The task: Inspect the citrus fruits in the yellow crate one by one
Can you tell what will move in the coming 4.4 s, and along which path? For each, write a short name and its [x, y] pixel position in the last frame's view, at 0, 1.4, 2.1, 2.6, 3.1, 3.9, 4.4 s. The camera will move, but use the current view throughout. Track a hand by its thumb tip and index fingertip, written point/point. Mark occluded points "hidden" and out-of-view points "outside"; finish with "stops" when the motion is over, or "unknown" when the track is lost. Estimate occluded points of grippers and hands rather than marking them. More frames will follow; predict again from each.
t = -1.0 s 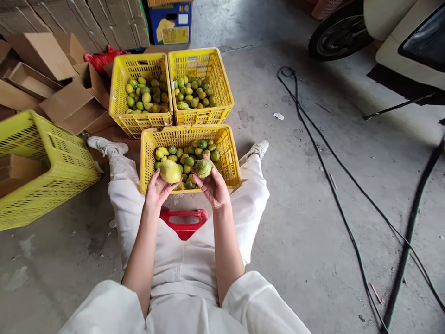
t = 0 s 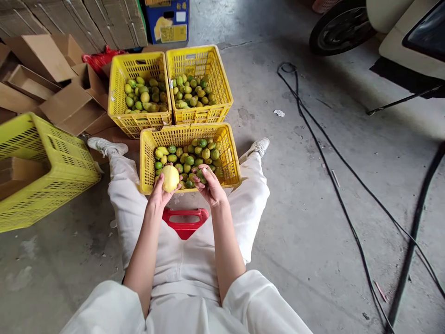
left hand: [163, 167]/[170, 164] [155, 170]/[161, 164] [161, 169]/[166, 166] [154, 167]/[161, 160] [153, 172]/[160, 164] [161, 169]/[165, 161] [160, 170]/[167, 168]

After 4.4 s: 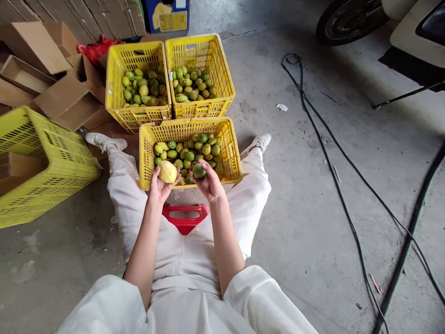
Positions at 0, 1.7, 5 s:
large yellow lemon: [168, 172] [172, 181] [141, 71]
small green citrus fruit: [199, 171] [195, 129] hidden
left hand: [159, 166]/[166, 164] [167, 171]/[170, 173] unknown
right hand: [201, 164]/[201, 162] [197, 118]/[197, 124] [192, 180]/[191, 186]

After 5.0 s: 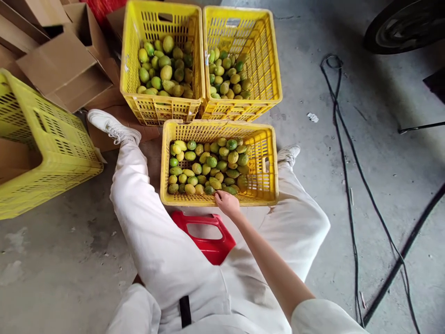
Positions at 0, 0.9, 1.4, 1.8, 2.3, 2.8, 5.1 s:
clear plastic water bottle: hidden hidden [184, 234] [231, 261] [234, 257] [230, 257] hidden
white bottle cap: hidden hidden [208, 246] [259, 280] [278, 282] [310, 297] [274, 220]
right hand: [217, 194]/[215, 199] [199, 191]/[195, 189] [194, 259]/[203, 242] [247, 268]/[256, 279] [260, 286]/[279, 276] [295, 280]/[308, 306] [284, 220]/[269, 216]

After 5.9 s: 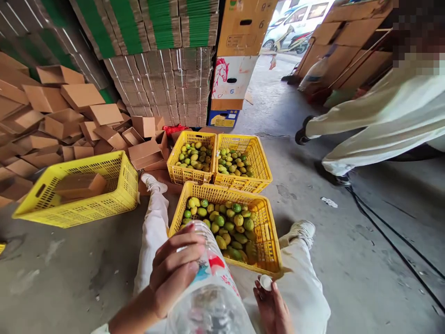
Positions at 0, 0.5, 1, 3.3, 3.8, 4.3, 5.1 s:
white bottle cap: [266, 282] [246, 281] [230, 290] hidden hidden hidden hidden
left hand: [191, 277]/[201, 258] [211, 297]/[213, 268] [207, 304]/[212, 278] unknown
right hand: [272, 280]/[264, 279] [246, 285]/[245, 273] [228, 296]/[222, 281] [264, 280]/[246, 264] [233, 240]/[233, 238] [221, 249]/[215, 239] [246, 236]/[248, 233]

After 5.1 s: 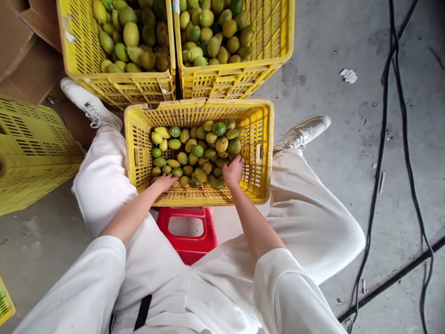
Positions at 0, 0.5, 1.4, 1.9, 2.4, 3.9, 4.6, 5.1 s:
smooth yellow lemon: hidden [177, 180] [176, 182] [174, 166] [170, 141] [182, 151] [180, 153] [180, 157]
large yellow-green citrus fruit: hidden hidden [211, 181] [215, 180] [219, 148] [232, 154] [233, 161] [229, 158]
left hand: [170, 188]/[178, 181] [177, 188]/[179, 177] [183, 184]/[181, 175] [178, 156]/[178, 154] [175, 121]/[181, 121] [193, 147]/[189, 136] [183, 132]/[189, 134] [191, 138]/[186, 139]

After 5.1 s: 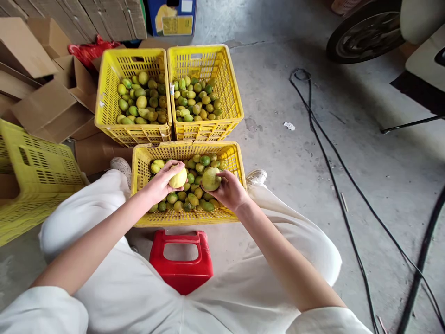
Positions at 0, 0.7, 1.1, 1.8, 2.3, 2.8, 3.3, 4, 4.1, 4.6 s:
smooth yellow lemon: [178, 177] [178, 175] [180, 176] [181, 174] [179, 175] [179, 173] [173, 173] [176, 168] [175, 169] [171, 165]
left hand: [185, 165]/[182, 166] [183, 164]/[185, 163] [188, 170]/[182, 165] [181, 164]/[182, 163] [177, 162]/[185, 162] [176, 160]/[183, 162] [177, 159]/[182, 162] [175, 157]/[179, 156] [177, 156]/[178, 159] [174, 152]/[178, 153]
right hand: [213, 171]/[212, 170] [213, 171]/[209, 166] [209, 166]/[208, 164] [214, 169]/[212, 163] [214, 171]/[206, 162] [212, 168]/[206, 165] [214, 163]/[209, 164] [215, 170]/[210, 157] [212, 169]/[209, 161] [219, 164]/[208, 157]

